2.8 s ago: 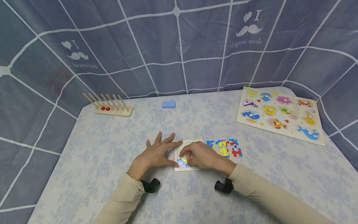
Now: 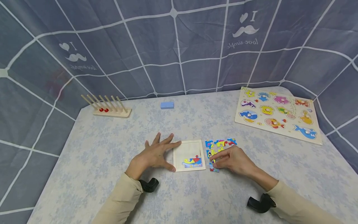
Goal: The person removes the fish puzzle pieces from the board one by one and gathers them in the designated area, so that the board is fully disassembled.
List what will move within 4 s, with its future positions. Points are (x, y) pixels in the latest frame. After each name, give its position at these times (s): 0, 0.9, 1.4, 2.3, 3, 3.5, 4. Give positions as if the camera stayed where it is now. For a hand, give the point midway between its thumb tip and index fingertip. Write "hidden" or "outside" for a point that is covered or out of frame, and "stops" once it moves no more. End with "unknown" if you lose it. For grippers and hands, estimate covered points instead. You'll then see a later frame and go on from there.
right hand: (210, 164) (212, 164) (213, 165) (192, 163) (192, 164) (189, 172) (191, 157)

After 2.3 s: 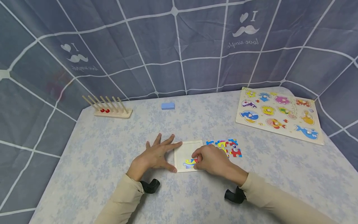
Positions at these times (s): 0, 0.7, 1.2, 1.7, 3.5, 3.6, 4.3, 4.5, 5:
yellow and blue fish belly puzzle piece: (190, 163) (190, 163) (189, 169) (192, 157) (226, 164) (226, 164) hidden hidden hidden
right hand: (192, 163) (193, 164) (190, 172) (192, 157) (227, 163) (227, 163) (211, 158) (200, 159) (198, 159)

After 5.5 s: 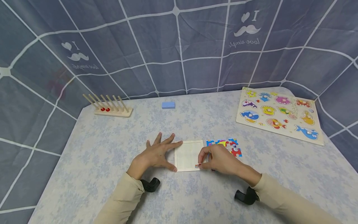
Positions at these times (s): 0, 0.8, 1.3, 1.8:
red and blue fish tail puzzle piece: (199, 166) (201, 158) (230, 161) hidden
right hand: (198, 167) (199, 156) (226, 157) unknown

